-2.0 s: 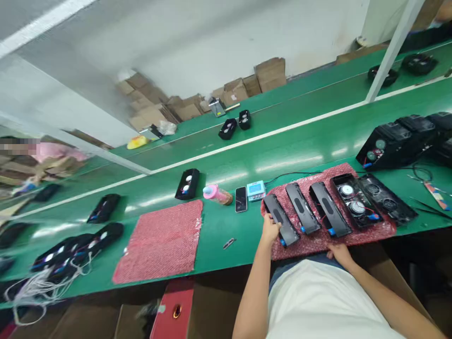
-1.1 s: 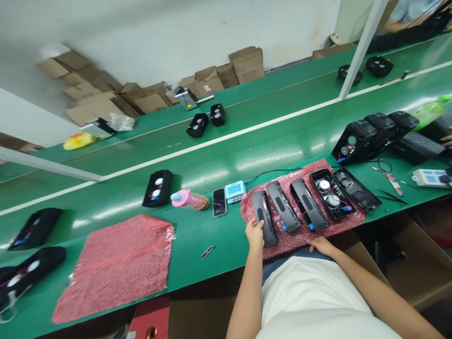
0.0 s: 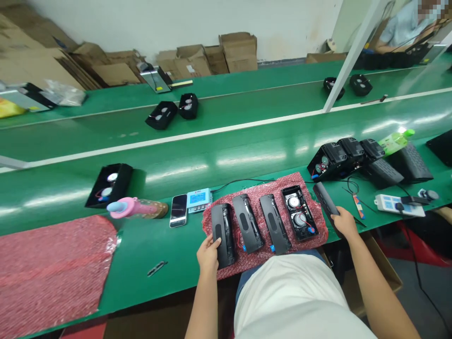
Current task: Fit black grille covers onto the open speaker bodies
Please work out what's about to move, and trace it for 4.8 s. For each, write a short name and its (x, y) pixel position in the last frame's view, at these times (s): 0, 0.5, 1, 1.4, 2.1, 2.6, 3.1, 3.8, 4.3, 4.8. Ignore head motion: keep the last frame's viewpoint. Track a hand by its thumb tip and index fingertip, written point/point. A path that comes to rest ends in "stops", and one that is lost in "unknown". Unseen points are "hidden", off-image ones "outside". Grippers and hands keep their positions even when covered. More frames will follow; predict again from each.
black speaker body: (247, 222) (247, 222) (247, 222) (247, 222) (247, 222) (247, 222) (247, 222) (247, 222) (245, 222) (247, 235)
black grille cover: (328, 207) (300, 208) (298, 208) (300, 207) (299, 207) (299, 207) (299, 207) (301, 208) (304, 210) (304, 210)
right hand: (328, 209)/(330, 210) (302, 208)/(306, 204) (291, 220)/(305, 203) (292, 220)/(306, 204) (289, 222)/(306, 204) (290, 223)/(307, 205) (290, 222)/(307, 204) (288, 221)/(296, 204) (276, 226)/(279, 213) (276, 241)/(278, 222)

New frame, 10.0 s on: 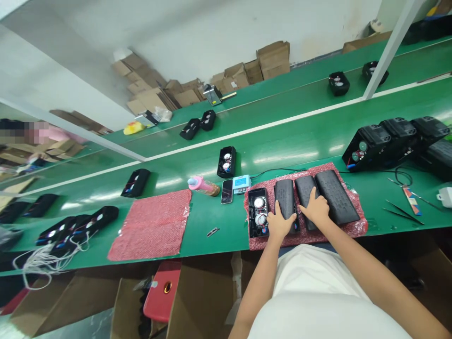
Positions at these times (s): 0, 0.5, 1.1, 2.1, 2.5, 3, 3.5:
black grille cover: (285, 203) (268, 207) (288, 204) (286, 203) (288, 201) stops
left hand: (295, 213)/(277, 201) (270, 218)/(278, 209) (279, 194)/(291, 191) (299, 206)/(282, 190) stops

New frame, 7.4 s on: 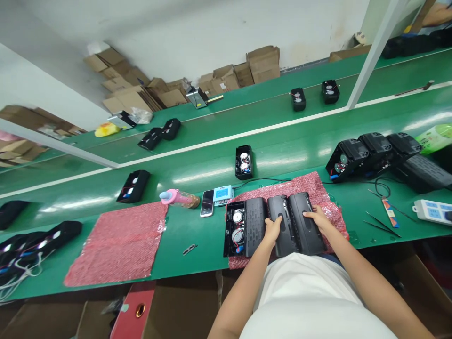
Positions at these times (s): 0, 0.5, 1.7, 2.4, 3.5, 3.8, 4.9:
right hand: (305, 209)/(305, 208) (306, 212)/(305, 208) (304, 215)/(303, 211) (304, 214)/(303, 212) (303, 221)/(305, 209) (302, 219)/(308, 205) (306, 210)/(308, 206)

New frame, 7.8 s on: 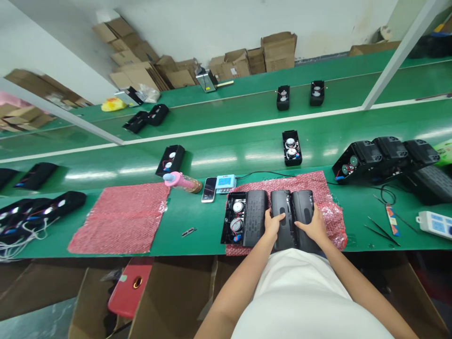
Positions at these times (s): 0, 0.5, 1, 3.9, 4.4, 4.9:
black speaker body: (255, 219) (255, 219) (255, 219) (225, 205) (224, 216) (201, 219)
black speaker body: (282, 219) (289, 219) (277, 178) (260, 151) stops
black speaker body: (306, 220) (317, 220) (330, 184) (289, 146) stops
black grille cover: (299, 221) (314, 219) (328, 192) (291, 143) stops
black grille cover: (275, 218) (286, 217) (272, 180) (261, 148) stops
black speaker body: (170, 161) (170, 161) (170, 161) (149, 156) (133, 209) (118, 213)
left hand: (284, 214)/(274, 208) (298, 222)/(274, 205) (271, 190)/(259, 170) (162, 164)/(144, 159) (152, 215)/(128, 216) (232, 224)/(231, 205)
right hand: (296, 222)/(313, 203) (314, 221)/(324, 203) (324, 193)/(350, 174) (242, 217)/(256, 208) (242, 220)/(259, 206) (235, 224)/(251, 214)

